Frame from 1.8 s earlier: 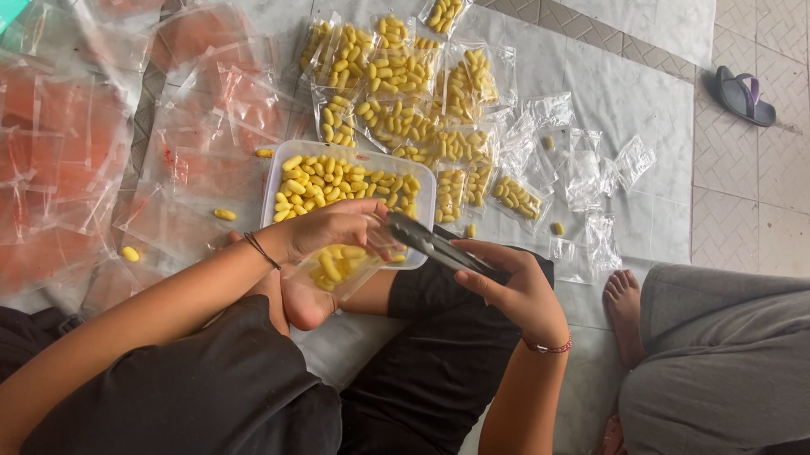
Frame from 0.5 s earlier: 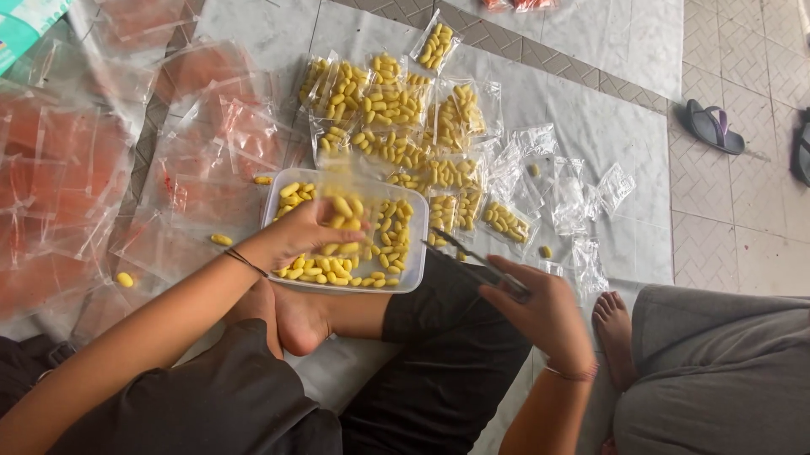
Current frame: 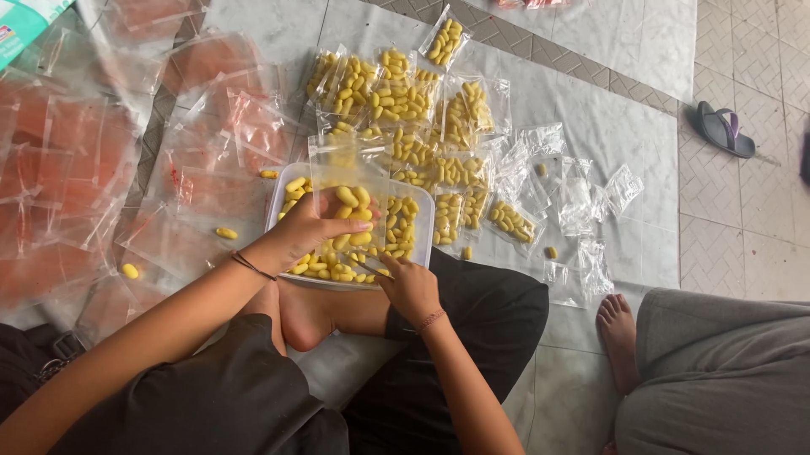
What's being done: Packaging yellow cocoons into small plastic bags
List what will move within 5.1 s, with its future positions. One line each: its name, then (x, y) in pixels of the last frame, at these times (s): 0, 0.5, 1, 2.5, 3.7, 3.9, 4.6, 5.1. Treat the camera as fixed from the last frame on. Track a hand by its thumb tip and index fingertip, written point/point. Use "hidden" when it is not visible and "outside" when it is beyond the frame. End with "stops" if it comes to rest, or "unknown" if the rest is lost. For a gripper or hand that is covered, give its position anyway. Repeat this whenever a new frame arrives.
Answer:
metal tongs: (370, 265) (461, 263) (462, 275) (471, 255) (454, 264) (446, 270) (456, 271) (456, 277)
small clear plastic bag: (348, 202) (374, 244) (373, 255) stops
yellow cocoon: hidden hidden hidden hidden (415, 217) (398, 230) (372, 229) hidden
left hand: (375, 225)/(368, 203) (354, 265)/(360, 257) (362, 276)/(351, 269) (377, 271)/(388, 257) (374, 277)/(379, 259) stops
right hand: (378, 281)/(381, 260) (469, 291)/(477, 260) (471, 305)/(476, 271) (475, 284)/(484, 253) (464, 291)/(466, 262) (456, 296)/(459, 266) (467, 296)/(467, 264) (466, 302)/(468, 272)

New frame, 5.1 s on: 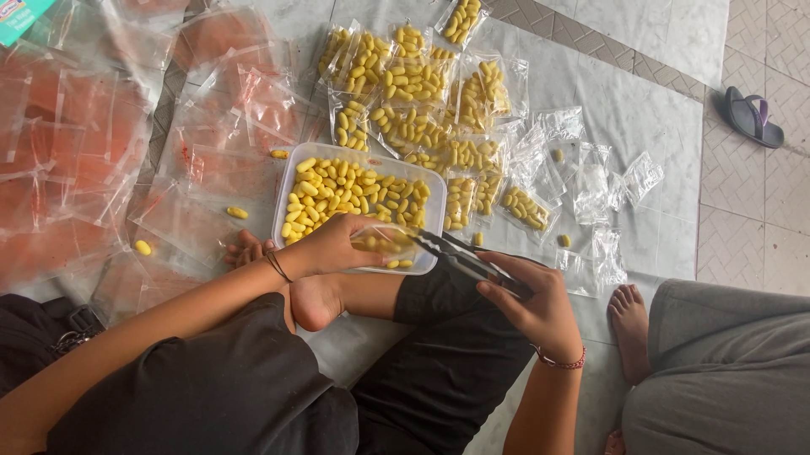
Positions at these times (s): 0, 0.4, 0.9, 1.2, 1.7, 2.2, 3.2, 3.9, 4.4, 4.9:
metal tongs: (468, 262) (479, 225) (411, 240) (449, 233) (456, 257) (421, 264) (452, 233) (432, 239) (436, 255) (384, 264)
small clear plastic bag: (382, 240) (378, 241) (368, 234) (367, 230) (377, 242) (382, 256) (360, 230) (357, 227) (368, 252) (367, 250)
yellow cocoon: hidden hidden hidden (420, 193) (403, 228) hidden hidden hidden hidden hidden
left hand: (385, 265)/(394, 244) (395, 233)/(398, 236) (386, 228)/(390, 222) (361, 226)/(384, 217) (368, 247)/(393, 237) (370, 259)/(393, 250) (362, 217)/(372, 197) (366, 213)/(377, 190) (361, 194)/(374, 186) (363, 196)/(374, 182)
right hand: (478, 287)/(481, 256) (483, 246)/(494, 222) (404, 253)/(410, 235) (446, 255)/(457, 232) (462, 279)/(462, 244) (430, 287)/(424, 261) (460, 257)/(468, 228) (436, 264)/(443, 242) (436, 275)/(446, 250) (403, 296)/(394, 271)

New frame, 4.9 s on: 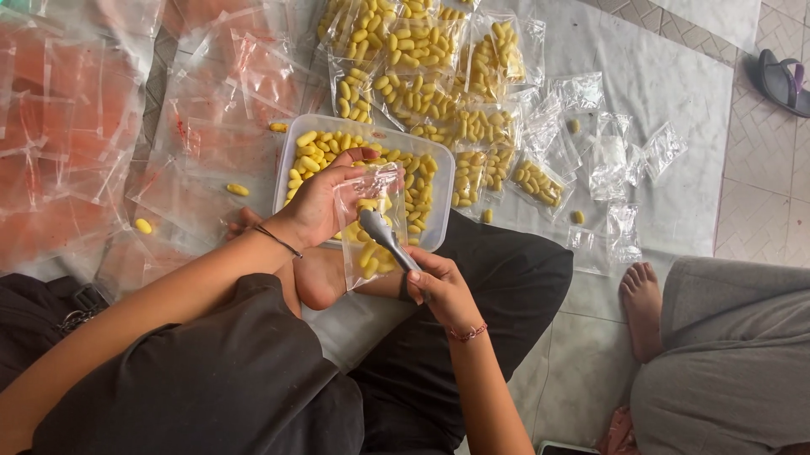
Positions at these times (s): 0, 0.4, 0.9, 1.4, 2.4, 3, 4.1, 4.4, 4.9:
metal tongs: (389, 241) (386, 252) (444, 219) (385, 232) (463, 235) (475, 200) (419, 219) hidden hidden
small clear plastic bag: (371, 227) (368, 226) (359, 215) (353, 206) (382, 220) (374, 227) (366, 216) (365, 237) (373, 234)
yellow cocoon: hidden hidden hidden hidden (413, 197) (363, 193) hidden hidden hidden
left hand: (365, 170)/(377, 155) (362, 178)/(394, 174) (384, 211)/(400, 175) (378, 198)/(378, 154) (372, 243)/(400, 207) (377, 208)/(383, 185) (385, 176)/(389, 178) (402, 216)/(391, 206) (388, 211)/(390, 207)
right hand: (409, 275)/(399, 249) (407, 283)/(395, 256) (457, 256)/(462, 223) (393, 253)/(395, 228) (471, 267)/(477, 227) (484, 237)/(491, 209) (417, 247)/(433, 219) (400, 214)/(402, 210) (395, 220)/(400, 213)

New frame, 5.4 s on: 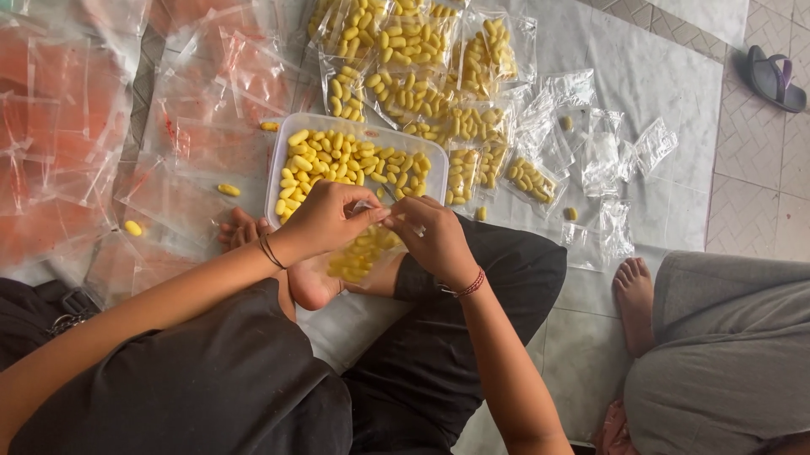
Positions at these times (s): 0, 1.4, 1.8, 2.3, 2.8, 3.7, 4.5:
metal tongs: hidden (389, 224) (389, 224) (389, 224) (398, 220) (409, 214) (386, 233)
small clear plastic bag: (364, 246) (399, 174) (436, 114) (450, 115) stops
small clear plastic bag: hidden hidden hidden hidden (396, 224) (308, 148) (302, 148)
left hand: (381, 211)/(380, 214) (388, 211)/(387, 203) (355, 155)/(351, 145) (351, 160)/(347, 145) (381, 202)/(386, 170) (324, 140)/(355, 158) (319, 132)/(346, 154)
right hand: (384, 218)/(390, 217) (400, 194)/(406, 194) (451, 128)/(447, 136) (351, 326)/(374, 309) (439, 225)/(439, 226) (418, 237)/(429, 213) (413, 257)/(420, 238)

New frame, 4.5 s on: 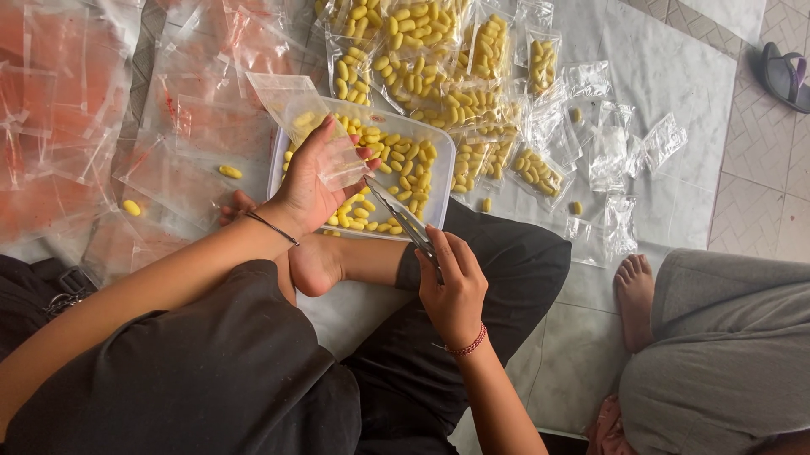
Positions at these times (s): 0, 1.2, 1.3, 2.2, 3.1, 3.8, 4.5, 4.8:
small clear plastic bag: (310, 130) (310, 134) (310, 134) (309, 136) (318, 141) (333, 135) (382, 116) (369, 139)
left hand: (329, 114)/(355, 138) (318, 110)/(353, 139) (317, 108)/(353, 137) (315, 109)/(354, 140) (349, 126)/(372, 142) (363, 143)/(382, 161) (391, 186)/(346, 182) (385, 175)/(359, 174)

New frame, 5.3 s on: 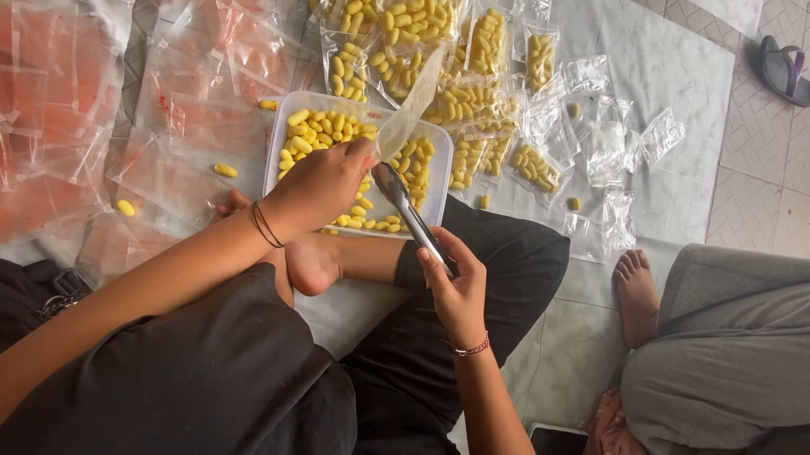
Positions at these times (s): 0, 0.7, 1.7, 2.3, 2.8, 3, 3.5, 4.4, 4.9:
metal tongs: (410, 215) (418, 194) (408, 222) (416, 221) (409, 216) (392, 212) (385, 247) (383, 169) (376, 198)
small clear plastic bag: (408, 107) (376, 135) (377, 109) (365, 130) (357, 137) (369, 147) (358, 233) (359, 180) (352, 179)
left hand: (373, 162)/(362, 167) (361, 164)/(344, 175) (351, 164)/(396, 112) (370, 173)/(368, 157) (349, 162)/(359, 158) (365, 180)/(377, 172) (362, 271)/(387, 215) (348, 204)/(340, 174) (350, 207)/(340, 175)
right hand: (421, 250)/(427, 231) (425, 227)/(439, 208) (421, 253)/(429, 230) (428, 254)/(435, 233) (427, 250)/(438, 226) (397, 228)/(413, 200) (390, 264)/(391, 226) (379, 195)/(393, 176) (371, 208)/(377, 191)

